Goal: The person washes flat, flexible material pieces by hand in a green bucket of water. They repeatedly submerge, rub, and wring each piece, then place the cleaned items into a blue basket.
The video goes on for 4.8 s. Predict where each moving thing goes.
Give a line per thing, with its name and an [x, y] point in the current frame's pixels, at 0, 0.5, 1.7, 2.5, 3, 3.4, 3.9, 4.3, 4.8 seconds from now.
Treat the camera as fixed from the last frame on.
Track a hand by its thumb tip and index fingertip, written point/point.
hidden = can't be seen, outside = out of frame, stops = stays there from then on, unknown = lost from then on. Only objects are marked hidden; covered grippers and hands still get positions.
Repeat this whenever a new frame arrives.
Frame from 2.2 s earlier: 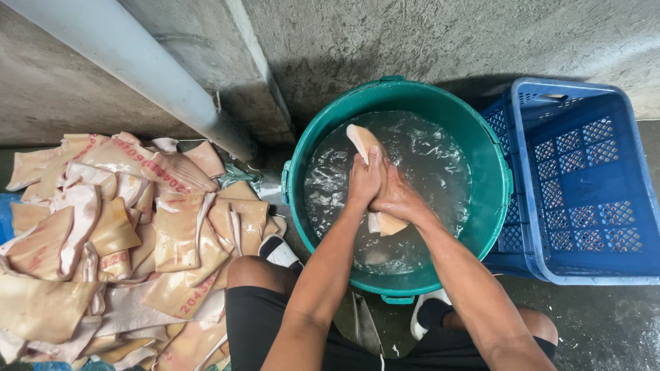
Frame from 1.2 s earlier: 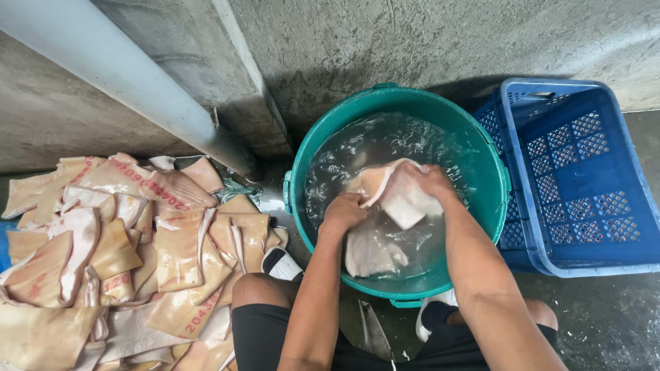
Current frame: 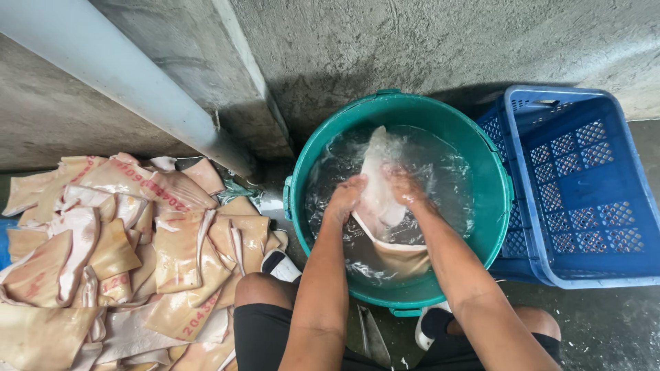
tan pork skin sheet: [383, 201] [380, 194] [377, 182] [389, 176] [304, 171] [289, 163] [273, 169] [282, 173] [300, 191]
left hand: [366, 179]/[369, 181] [363, 170]/[376, 184] [376, 189]/[374, 186] [389, 190]/[385, 179] [274, 142]/[271, 147] [259, 166]/[255, 162] [249, 189]/[233, 169] [276, 190]/[249, 194] [285, 179]/[275, 164]
right hand: [384, 170]/[380, 160] [388, 171]/[390, 172] [371, 177]/[365, 166] [412, 154]/[404, 152] [315, 145]/[314, 126] [292, 140]/[289, 122] [280, 141]/[268, 120] [292, 147]/[290, 132] [285, 165]/[285, 152]

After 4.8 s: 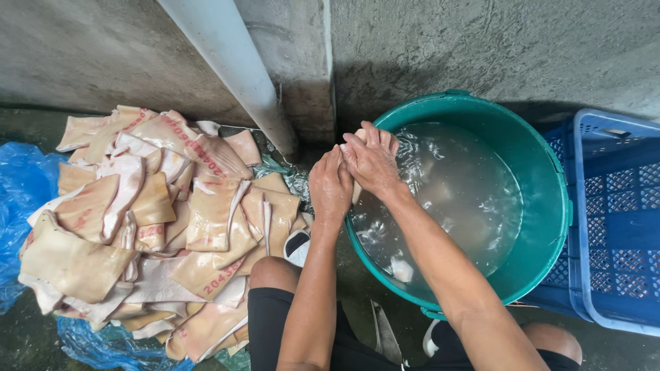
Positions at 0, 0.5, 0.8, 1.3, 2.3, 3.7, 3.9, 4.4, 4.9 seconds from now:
tan pork skin sheet: [353, 177] [358, 164] stops
pale pork skin sheet: hidden hidden hidden [449, 193] [429, 193] [421, 215] [424, 223] [438, 224] [423, 221]
left hand: [343, 162]/[337, 146] [432, 186]/[440, 162] [435, 203]/[444, 183] [443, 181]/[415, 161] [431, 183]/[434, 175] [413, 173]/[414, 171] [422, 183]/[417, 180] [406, 203]/[405, 206] [411, 193]/[410, 195]
right hand: [345, 149]/[346, 136] [446, 176]/[460, 162] [435, 206]/[447, 200] [474, 193]/[473, 173] [471, 180]/[446, 183] [414, 206]/[420, 186] [421, 205]/[419, 192] [459, 173]/[484, 155] [441, 175]/[451, 167]

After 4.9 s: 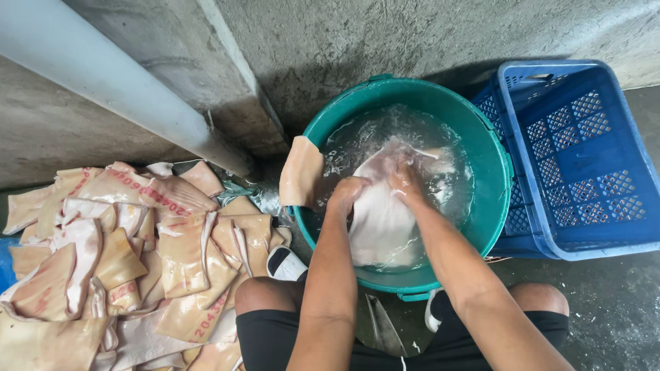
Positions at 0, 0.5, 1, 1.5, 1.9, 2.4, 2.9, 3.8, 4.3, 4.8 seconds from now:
tan pork skin sheet: [301, 172] [301, 172] [301, 172] [301, 172] [301, 172] [301, 172] [288, 179] [397, 98] [383, 184] [417, 203]
pale pork skin sheet: [386, 206] [383, 197] [386, 186] [380, 195] [397, 191] [377, 193] [350, 191] [329, 180] [373, 137] [401, 159]
left hand: [368, 183]/[369, 184] [354, 166]/[373, 170] [376, 161]/[360, 160] [368, 169]/[356, 167] [382, 172]/[365, 151] [372, 167]/[369, 163] [349, 198]/[341, 187] [316, 173]/[311, 167] [388, 145]/[387, 131] [401, 179]/[400, 137]
right hand: [388, 159]/[396, 148] [374, 165]/[372, 169] [381, 158]/[377, 152] [390, 176]/[397, 173] [402, 165]/[405, 156] [367, 164]/[364, 132] [297, 174]/[289, 173] [466, 76]/[441, 43] [416, 172]/[400, 149] [441, 206]/[429, 176]

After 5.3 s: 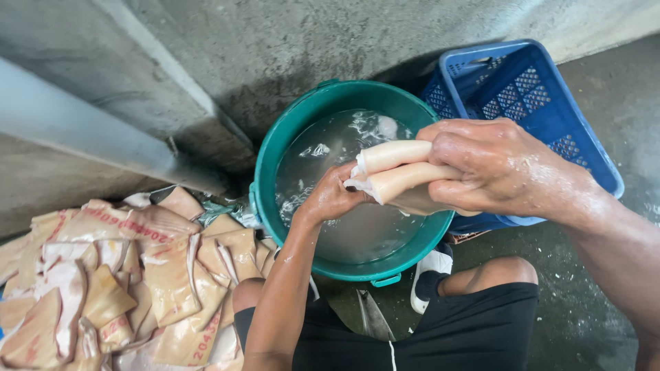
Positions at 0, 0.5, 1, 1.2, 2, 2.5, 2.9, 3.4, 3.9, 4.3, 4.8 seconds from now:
tan pork skin sheet: [410, 185] [598, 153] [555, 164] [511, 182] [461, 207] [492, 190] [514, 189] stops
pale pork skin sheet: [394, 155] [599, 126] [571, 150] [527, 168] hidden hidden hidden hidden hidden hidden hidden
pork skin sheet with red stamp: hidden hidden hidden hidden hidden hidden hidden hidden [350, 166] [339, 172] [357, 180]
left hand: [376, 200]/[381, 171] [498, 149]/[524, 127] [507, 165]/[512, 158] [477, 187]/[481, 182] [445, 217]/[451, 195] [490, 198]/[503, 161] [463, 137]/[485, 92] [358, 182]/[350, 141] [335, 203]/[323, 172] [346, 207]/[312, 164] [346, 176]/[346, 172]
right hand: [432, 189]/[436, 165] [648, 143]/outside [595, 169]/[621, 160] [550, 179]/[560, 172] [477, 212]/[488, 202] [484, 196]/[508, 177] [475, 126]/[495, 94] [375, 166]/[383, 147] [337, 174]/[350, 176] [349, 177]/[350, 179] [378, 175]/[368, 159]

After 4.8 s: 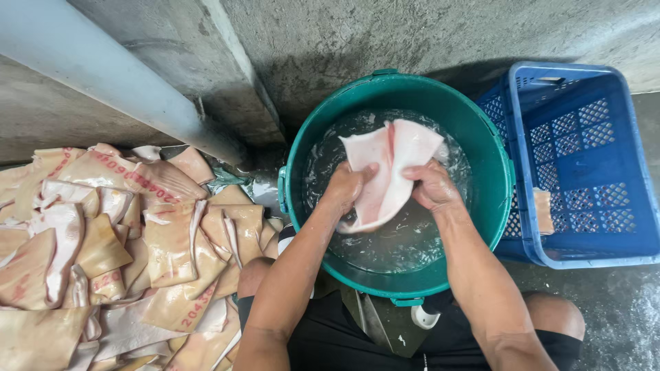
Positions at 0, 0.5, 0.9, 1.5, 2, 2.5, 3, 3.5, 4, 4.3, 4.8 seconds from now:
pork skin sheet with red stamp: [387, 173] [373, 155] [351, 170] [354, 158] [364, 184] [382, 167] [395, 190] [386, 202] [398, 193] [427, 192] [466, 179]
small white fat scrap: [428, 139] [428, 139] [428, 139] [428, 139] [415, 147] [402, 155] [413, 178] [372, 179] [367, 169] [445, 178] [595, 197]
left hand: [377, 167]/[376, 163] [352, 155]/[348, 151] [344, 161]/[347, 161] [361, 178]/[334, 137] [365, 167]/[359, 157] [388, 170]/[381, 139] [398, 175]/[403, 164] [352, 165]/[350, 151] [360, 166]/[361, 151] [399, 173]/[397, 156] [591, 187]/[596, 174]
right hand: [410, 173]/[402, 153] [406, 159]/[435, 145] [361, 171]/[352, 168] [376, 155]/[357, 162] [399, 152]/[398, 134] [395, 159]/[392, 155] [412, 176]/[411, 164] [366, 189]/[368, 168] [368, 196]/[375, 160] [405, 175]/[400, 160] [588, 194]/[584, 182]

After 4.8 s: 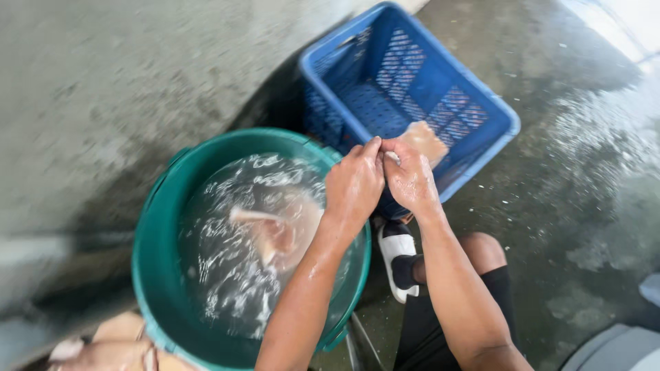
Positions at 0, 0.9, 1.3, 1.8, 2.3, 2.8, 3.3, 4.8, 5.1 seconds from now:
pork skin sheet with red stamp: [280, 227] hidden hidden hidden [230, 249] [263, 228] [243, 232] outside [121, 361]
left hand: [378, 156]/[376, 140] [428, 138]/[428, 121] [349, 146]/[344, 127] [221, 262]/[212, 244] [213, 244]/[203, 255] [229, 234]/[234, 235] [255, 242]/[257, 238] outside/[67, 366] [129, 344]/[137, 339]
right hand: [387, 156]/[379, 145] [435, 142]/[426, 132] [357, 142]/[354, 133] [242, 230]/[251, 193] [247, 205]/[248, 201] [266, 246]/[265, 232] [242, 210]/[257, 172] [24, 354]/[20, 330] [112, 338]/[99, 314]

